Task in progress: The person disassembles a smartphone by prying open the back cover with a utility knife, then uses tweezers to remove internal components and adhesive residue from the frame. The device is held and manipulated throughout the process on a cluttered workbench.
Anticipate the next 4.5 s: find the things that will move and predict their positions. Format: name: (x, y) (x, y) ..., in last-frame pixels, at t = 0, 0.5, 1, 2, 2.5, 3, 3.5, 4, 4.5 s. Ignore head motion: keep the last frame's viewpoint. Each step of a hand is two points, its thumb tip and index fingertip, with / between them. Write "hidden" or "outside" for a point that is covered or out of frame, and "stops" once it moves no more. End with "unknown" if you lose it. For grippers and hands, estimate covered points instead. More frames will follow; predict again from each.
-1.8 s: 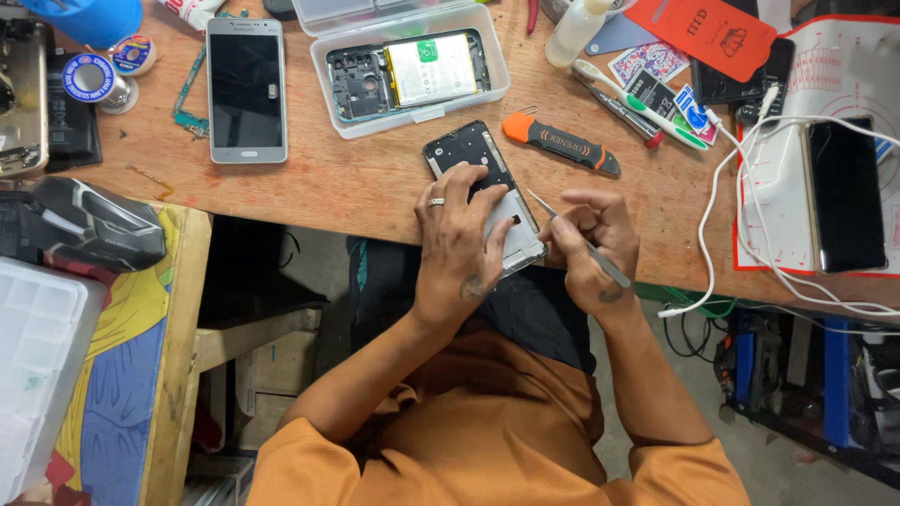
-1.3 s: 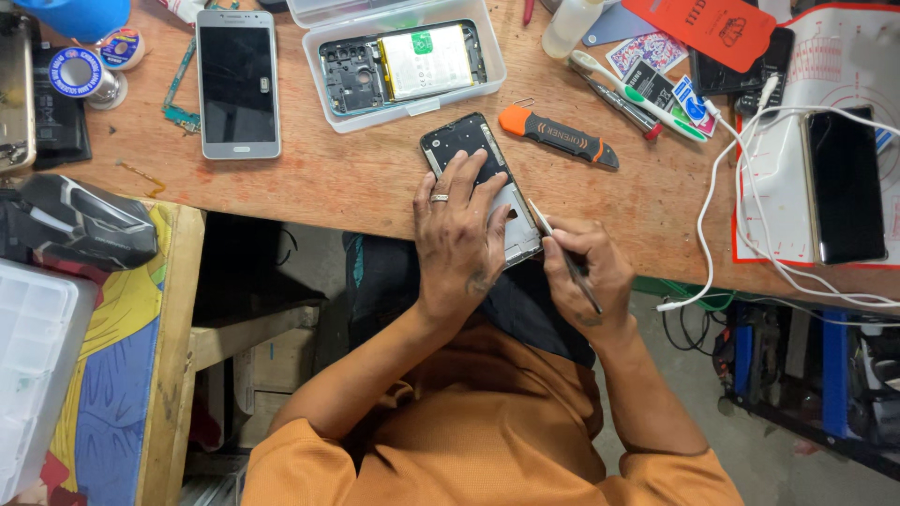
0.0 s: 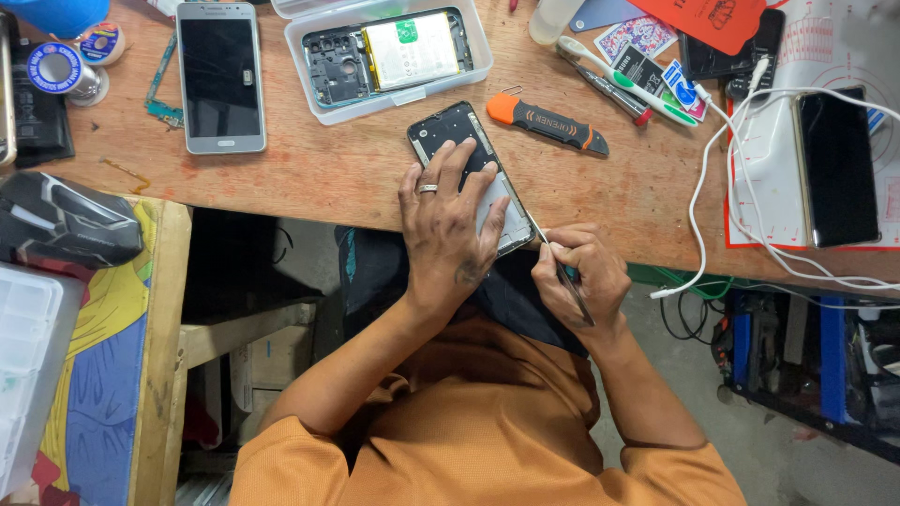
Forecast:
metal tweezers: (560, 270) (560, 269) (556, 269) (561, 267) (579, 263) (589, 263) (590, 261) (565, 258) (561, 261)
left hand: (504, 201)/(491, 168) (511, 205)/(492, 166) (509, 203)/(492, 164) (506, 203)/(493, 167) (508, 207)/(500, 171) (529, 220)/(531, 206) (514, 188)/(512, 187) (506, 200)/(498, 179) (515, 215)/(503, 175)
right hand: (542, 242)/(561, 255) (543, 242)/(562, 255) (540, 238)/(555, 254) (545, 239)/(564, 254) (558, 235)/(574, 246) (569, 240)/(583, 249) (570, 237)/(583, 245) (546, 234)/(560, 240) (541, 232)/(559, 244)

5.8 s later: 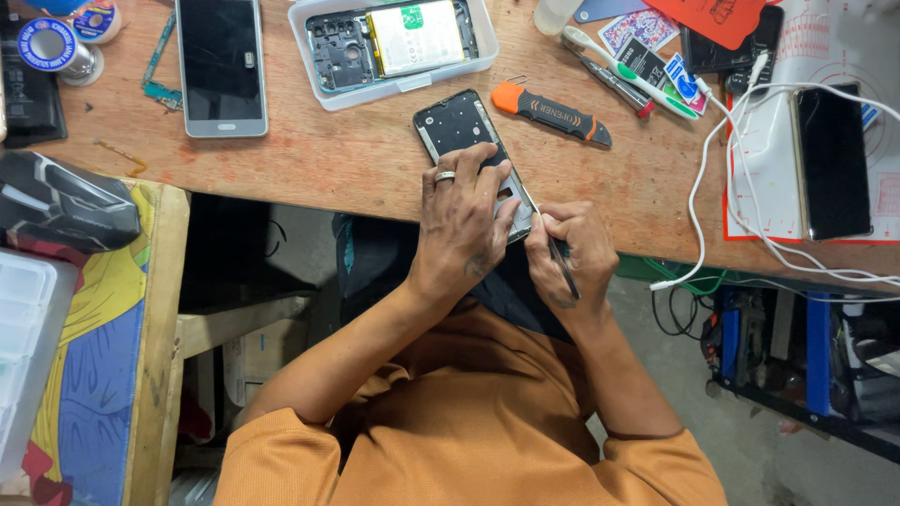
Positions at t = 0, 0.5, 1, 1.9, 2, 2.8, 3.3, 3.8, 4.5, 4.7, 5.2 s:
metal tweezers: (554, 245) (553, 246) (549, 236) (560, 206) (565, 205) (605, 217) (597, 221) (594, 224) (635, 235) (638, 243) (615, 237)
left hand: (514, 208)/(506, 165) (515, 207)/(505, 163) (514, 207)/(505, 164) (511, 207)/(501, 165) (510, 205)/(500, 167) (517, 193)/(514, 160) (500, 181)/(510, 183) (509, 165)/(513, 160) (580, 202)/(577, 186) (580, 205)/(574, 195) (586, 269)/(559, 250)
right hand: (535, 215)/(551, 229) (537, 216)/(552, 230) (532, 206)/(543, 217) (536, 190)/(544, 194) (542, 188)/(549, 192) (587, 196)/(596, 199) (575, 205)/(581, 206) (572, 206)/(578, 209) (623, 219)/(627, 219) (629, 231)/(633, 229) (603, 228)/(617, 226)

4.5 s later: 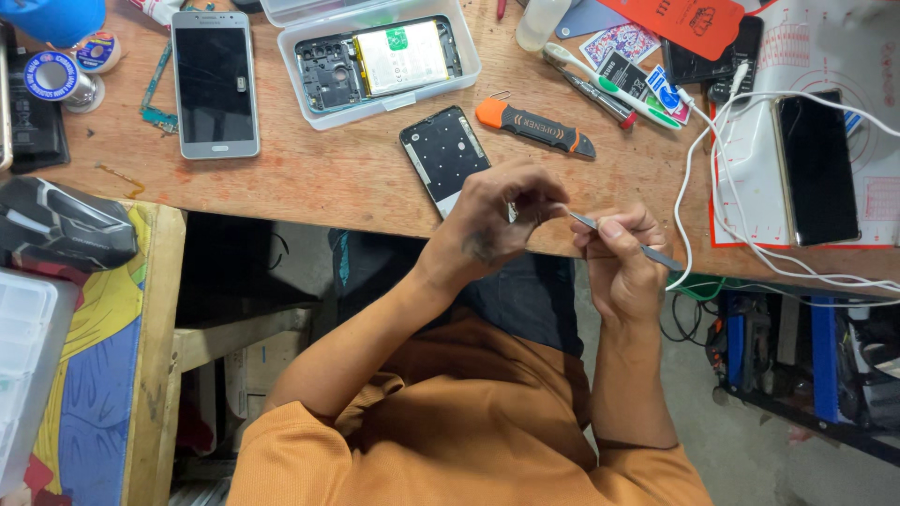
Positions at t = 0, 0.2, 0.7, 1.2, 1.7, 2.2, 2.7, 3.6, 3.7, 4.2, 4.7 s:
metal tweezers: (623, 239) (626, 246) (603, 242) (552, 252) (542, 248) (545, 253) (535, 253) (535, 254) (535, 255) (549, 254) (551, 253)
left hand: (564, 208)/(559, 192) (563, 211)/(556, 202) (571, 274)/(544, 256) (496, 215)/(485, 165) (501, 216)/(489, 183) (501, 215)/(490, 182) (503, 215)/(491, 181) (502, 215)/(490, 182) (502, 215)/(490, 182) (508, 196)/(505, 199) (495, 206)/(499, 192)
right hand: (610, 224)/(614, 224) (617, 235)/(620, 233) (590, 233)/(604, 231) (532, 228)/(548, 240) (520, 223)/(537, 235) (524, 225)/(541, 240) (514, 225)/(530, 238) (514, 225)/(529, 238) (514, 225)/(531, 242) (534, 227)/(550, 240) (532, 225)/(549, 238)

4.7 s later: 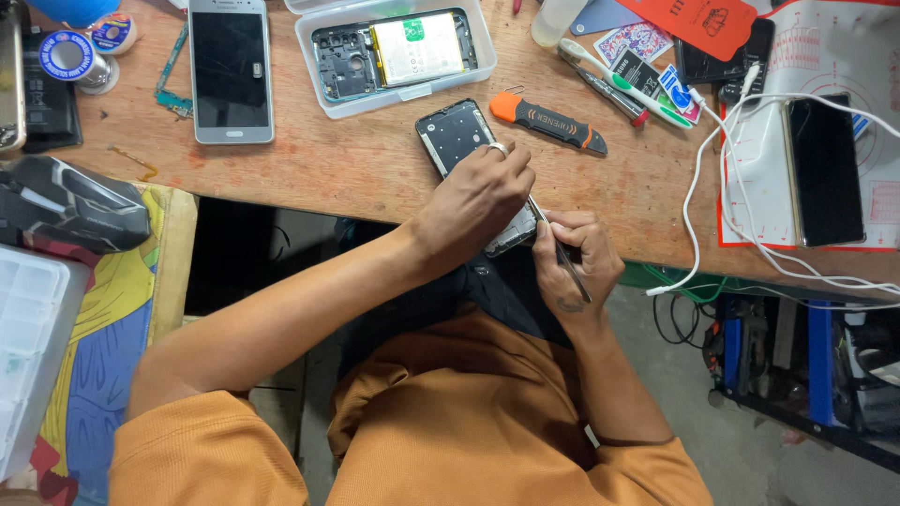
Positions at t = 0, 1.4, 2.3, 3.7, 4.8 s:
metal tweezers: (560, 250) (558, 247) (546, 222) (541, 223) (561, 179)
left hand: (504, 200)/(509, 186) (508, 184)/(504, 172) (504, 194)/(487, 135) (502, 197)/(486, 143) (500, 197)/(485, 143)
right hand: (541, 221)/(558, 234) (541, 221)/(557, 233) (525, 198)/(541, 202) (522, 196)/(537, 211) (536, 163)/(545, 168)

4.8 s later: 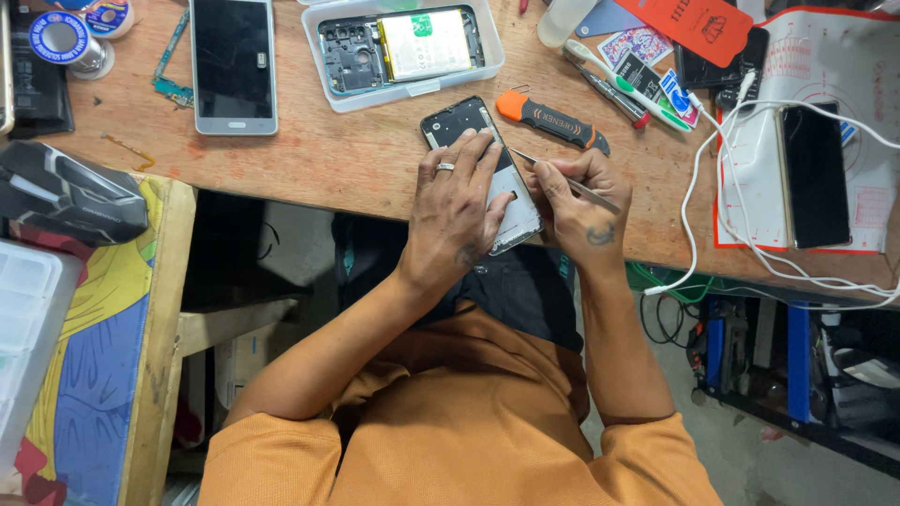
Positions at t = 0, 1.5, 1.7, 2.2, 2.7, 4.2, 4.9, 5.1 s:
metal tweezers: (567, 181) (644, 204) (587, 199) (607, 210) (577, 247) (557, 232) (577, 224) (577, 225)
left hand: (507, 198)/(494, 143) (517, 223)/(515, 218) (544, 295)/(524, 286) (491, 198)/(499, 176) (477, 213)/(492, 180) (517, 202)/(504, 159) (518, 185)/(524, 171) (514, 178)/(519, 176)
right hand: (542, 165)/(551, 170) (628, 179)/(630, 182) (563, 187)/(550, 170) (581, 214)/(583, 196) (551, 236)/(560, 203) (539, 216)/(558, 226) (567, 208)/(575, 219) (567, 208)/(576, 221)

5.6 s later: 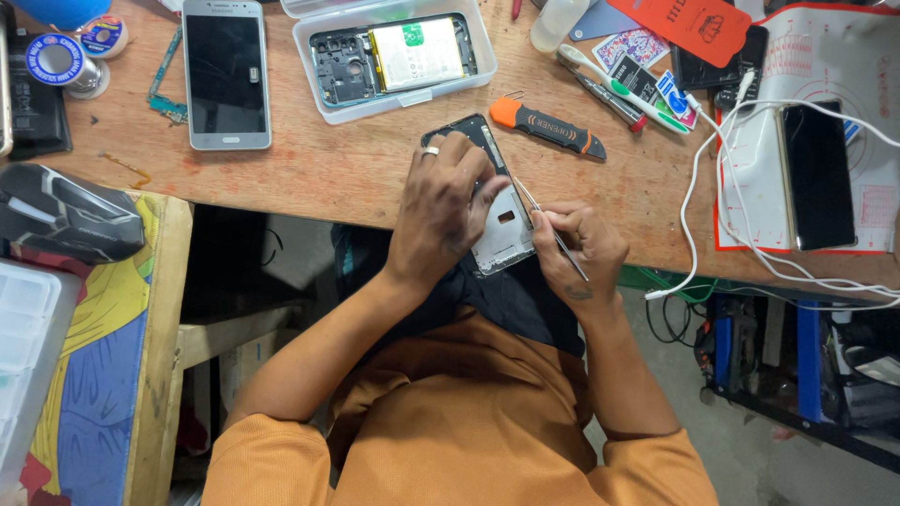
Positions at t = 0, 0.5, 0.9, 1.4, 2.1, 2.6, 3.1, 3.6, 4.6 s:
metal tweezers: (553, 231) (538, 230) (531, 224) (545, 206) (556, 220) (572, 221) (576, 223) (576, 226) (540, 227)
left hand: (503, 180)/(487, 177) (497, 198)/(487, 163) (494, 199)/(487, 163) (494, 200)/(486, 164) (494, 199)/(487, 162) (497, 197)/(487, 164) (495, 186)/(493, 147) (511, 200)/(514, 180) (495, 193)/(494, 151)
right hand: (536, 213)/(551, 224) (519, 210)/(539, 225) (514, 203)/(533, 215) (528, 188)/(537, 201) (545, 202)/(556, 214) (564, 200)/(575, 213) (568, 203)/(579, 216) (564, 207)/(573, 220) (525, 208)/(535, 213)

